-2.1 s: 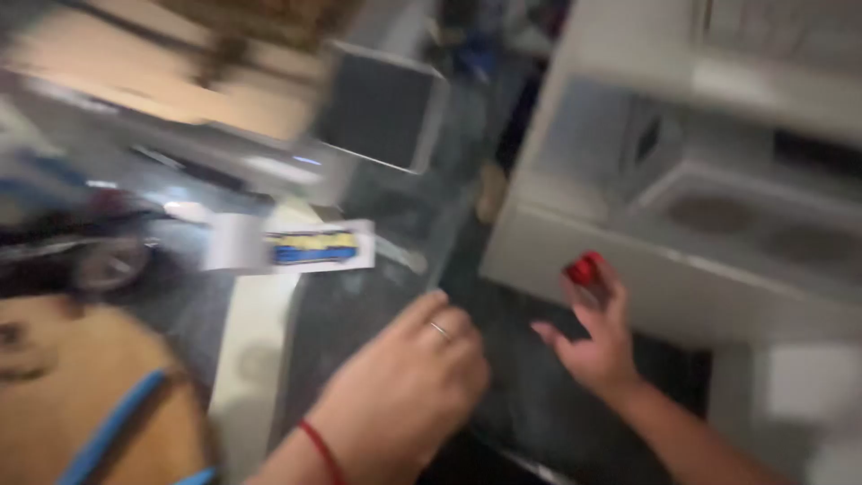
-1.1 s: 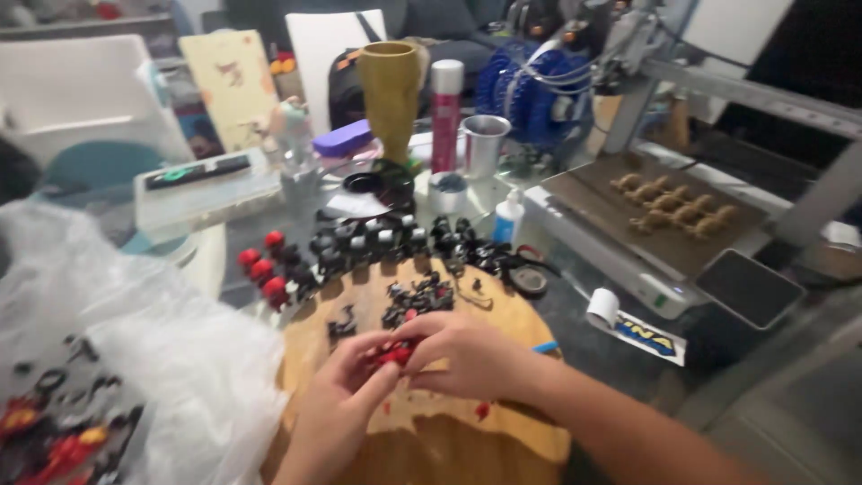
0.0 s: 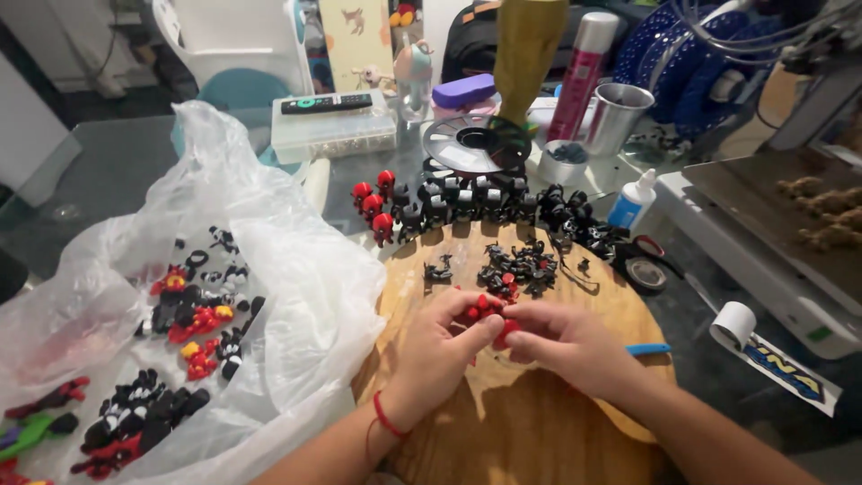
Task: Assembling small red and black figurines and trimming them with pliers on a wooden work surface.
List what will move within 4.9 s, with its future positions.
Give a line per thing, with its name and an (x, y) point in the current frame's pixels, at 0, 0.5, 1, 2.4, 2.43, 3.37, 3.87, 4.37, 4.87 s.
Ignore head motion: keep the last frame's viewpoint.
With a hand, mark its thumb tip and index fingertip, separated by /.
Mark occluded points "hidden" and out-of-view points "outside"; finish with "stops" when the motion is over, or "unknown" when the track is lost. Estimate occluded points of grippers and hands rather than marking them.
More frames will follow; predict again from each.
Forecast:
red and black figurine: (492, 321) (467, 312) (492, 308) (471, 304) (467, 305) (463, 306) (450, 307) (437, 295) (477, 303)
blue-handled cutting pliers: (644, 350) (644, 350) (644, 350) (616, 370) (618, 368) (595, 320) (624, 295) (604, 303) (542, 325)
left hand: (500, 321)/(503, 310) (485, 317)/(482, 288) (485, 330)/(493, 297) (487, 323)/(469, 290) (484, 322)/(467, 289) (473, 318)/(466, 274) (454, 317)/(451, 284) (456, 315)/(462, 281) (486, 322)/(476, 283)
right hand: (507, 342)/(489, 321) (514, 325)/(506, 309) (535, 353)/(532, 320) (624, 416)/(604, 350) (622, 413)/(606, 351) (554, 350)/(545, 320) (565, 322)/(557, 307) (551, 327)/(539, 293) (522, 355)/(518, 304)

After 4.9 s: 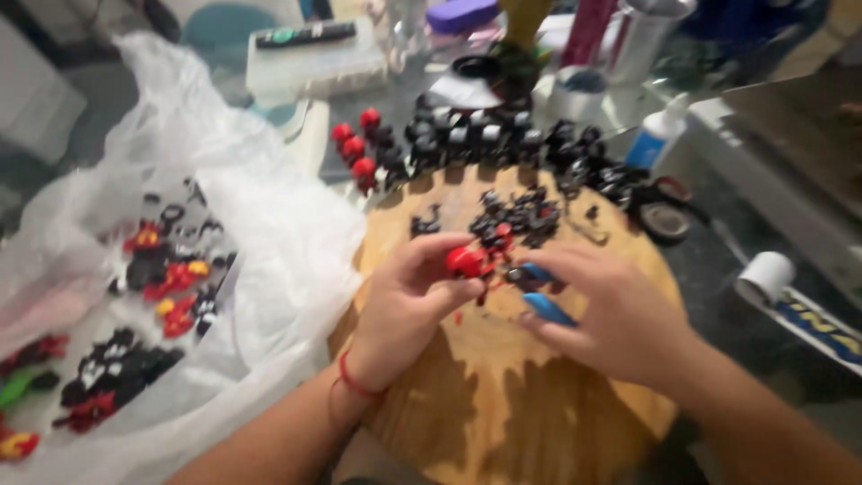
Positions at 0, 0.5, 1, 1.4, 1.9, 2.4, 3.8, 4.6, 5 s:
red and black figurine: (469, 265) (476, 279) (478, 280) (482, 282) (477, 289) (481, 293) (451, 264) (465, 274) (472, 283)
blue-handled cutting pliers: (541, 291) (546, 303) (546, 308) (542, 312) (548, 315) (541, 314) (550, 279) (544, 284) (538, 294)
left hand: (479, 286)/(468, 242) (486, 299)/(480, 247) (484, 293)/(486, 247) (489, 299)/(486, 251) (499, 312)/(489, 269) (485, 287)/(496, 292) (436, 247)/(470, 243) (458, 262)/(478, 259) (471, 274)/(483, 265)
right hand: (520, 321)/(517, 265) (529, 336)/(519, 278) (530, 352)/(514, 292) (528, 358)/(508, 295) (529, 350)/(521, 318) (532, 337)/(528, 300) (531, 304)/(536, 272) (524, 293)/(532, 253) (518, 302)/(527, 259)

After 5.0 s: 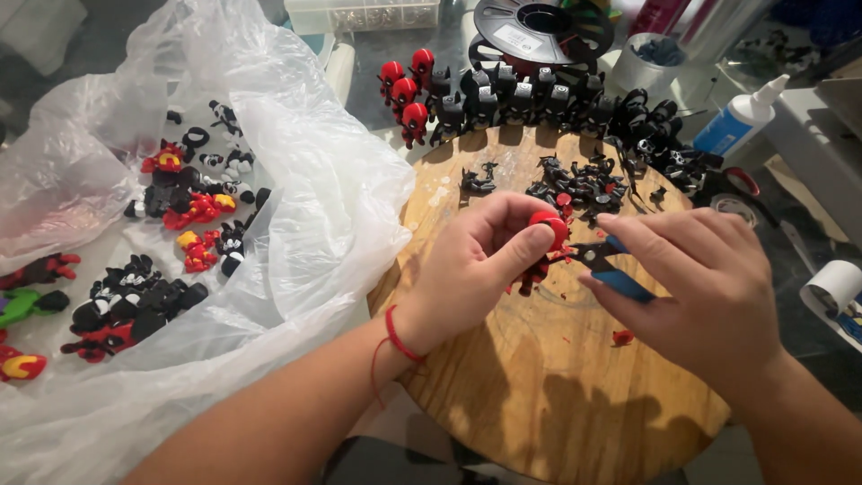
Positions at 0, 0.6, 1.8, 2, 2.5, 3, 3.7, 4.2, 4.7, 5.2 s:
red and black figurine: (543, 241) (546, 239) (538, 245) (538, 244) (545, 250) (540, 240) (551, 234) (569, 271) (577, 255) (581, 245)
blue-handled cutting pliers: (613, 264) (612, 265) (630, 266) (624, 268) (616, 269) (621, 258) (623, 235) (647, 269) (647, 269) hidden
left hand: (548, 231)/(555, 223) (553, 240)/(554, 219) (547, 236)/(558, 238) (546, 234)/(553, 228) (554, 240)/(561, 237) (548, 238)/(555, 219) (552, 256)/(551, 216) (514, 248)/(555, 228) (556, 268)/(570, 243) (563, 263)/(567, 229)
right hand: (582, 271)/(606, 224) (584, 271)/(603, 224) (598, 281)/(611, 234) (592, 284)/(606, 230) (584, 283)/(599, 238) (586, 284)/(593, 258) (594, 258)/(610, 205) (588, 255)/(567, 227) (581, 274)/(574, 257) (605, 245)/(576, 243)

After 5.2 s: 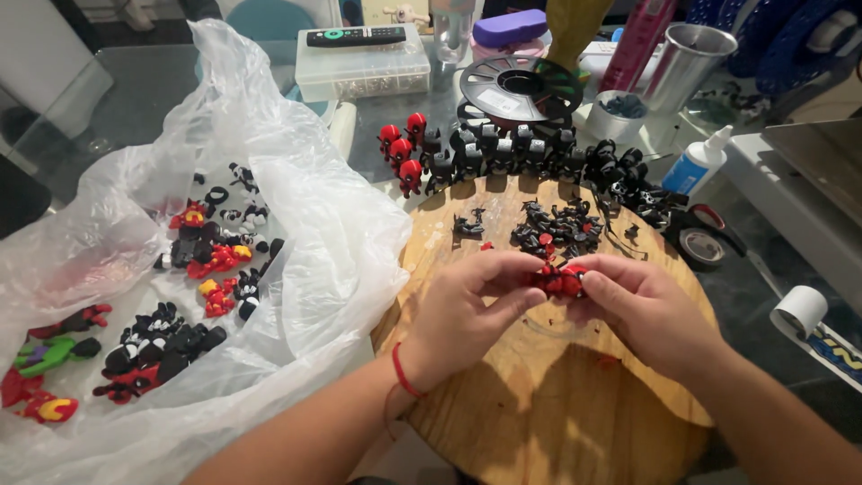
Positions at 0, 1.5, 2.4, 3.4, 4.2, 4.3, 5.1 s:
red and black figurine: (560, 282) (563, 285) (574, 273) (574, 295) (538, 283) (536, 278) (530, 282)
left hand: (542, 299)/(544, 268) (531, 284)/(529, 288) (560, 316)/(558, 295) (556, 318)/(565, 277) (537, 297)/(532, 268) (533, 293)/(524, 264) (548, 299)/(541, 270)
right hand: (583, 281)/(559, 280) (588, 278)/(564, 271) (578, 284)/(568, 272) (576, 318)/(575, 295) (557, 321)/(546, 288) (561, 311)/(550, 283) (564, 299)/(557, 288)

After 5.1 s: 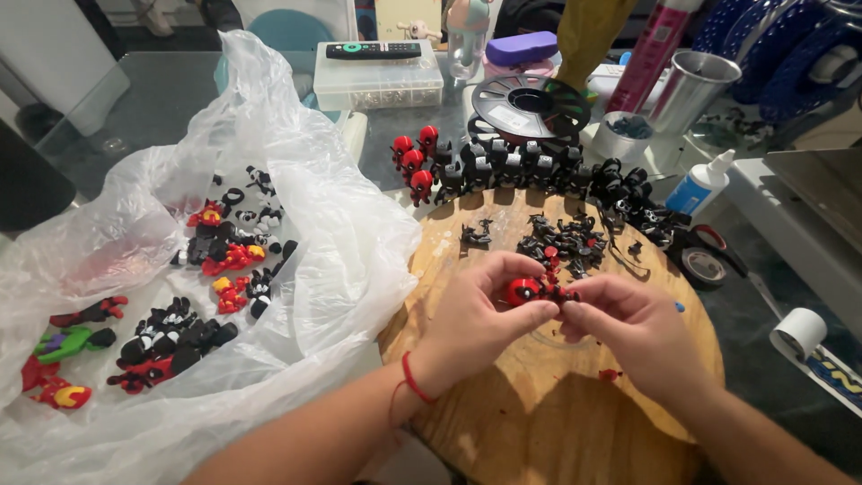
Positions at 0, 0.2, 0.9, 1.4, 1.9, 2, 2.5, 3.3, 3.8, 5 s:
red and black figurine: (536, 292) (532, 292) (544, 284) (540, 281) (539, 273) (539, 276) (560, 286) (554, 303) (528, 245) (383, 160)
left hand: (554, 309)/(547, 280) (552, 306)/(551, 287) (544, 292)/(533, 267) (549, 301)/(552, 273) (539, 309)/(537, 278) (542, 308)/(538, 278) (521, 282)/(542, 262) (541, 288)/(552, 289) (521, 255)/(538, 249) (375, 150)/(383, 124)
right hand: (569, 310)/(562, 299) (567, 307)/(564, 306) (571, 299)/(562, 297) (567, 300)/(555, 278) (565, 298)/(551, 268) (559, 299)/(548, 277) (578, 306)/(568, 290) (566, 318)/(552, 298) (566, 304)/(560, 270) (595, 283)/(585, 269)

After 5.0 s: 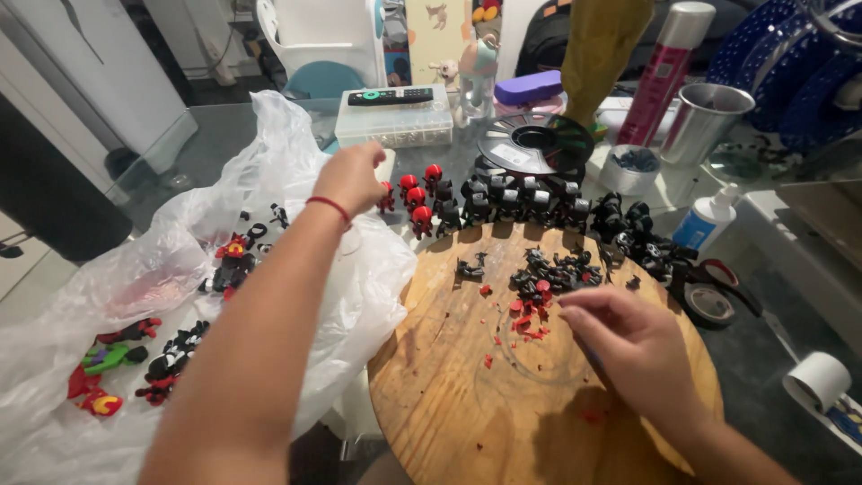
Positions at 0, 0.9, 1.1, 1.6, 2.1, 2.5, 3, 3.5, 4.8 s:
pile of red plastic trimmings: (529, 318) (529, 318) (529, 318) (529, 318) (529, 318) (519, 317) hidden hidden (535, 296)
curved black plastic strand: (620, 298) (620, 298) (620, 298) (620, 298) (620, 298) (620, 298) (620, 298) (620, 298) (616, 272)
left hand: (377, 188)/(385, 164) (229, 302)/(234, 278) (238, 306)/(243, 285) (264, 312)/(270, 291) (267, 312)/(272, 291) (296, 325)/(306, 303) (421, 459)/(416, 445) (428, 457)/(416, 445) (435, 460)/(419, 443)
right hand: (568, 316)/(559, 302) (612, 307)/(616, 318) (618, 406)/(608, 379) (586, 416)/(587, 415) (550, 314)/(542, 297) (513, 334)/(491, 335) (503, 286)/(474, 297) (485, 261)/(461, 257) (634, 265)/(625, 252)

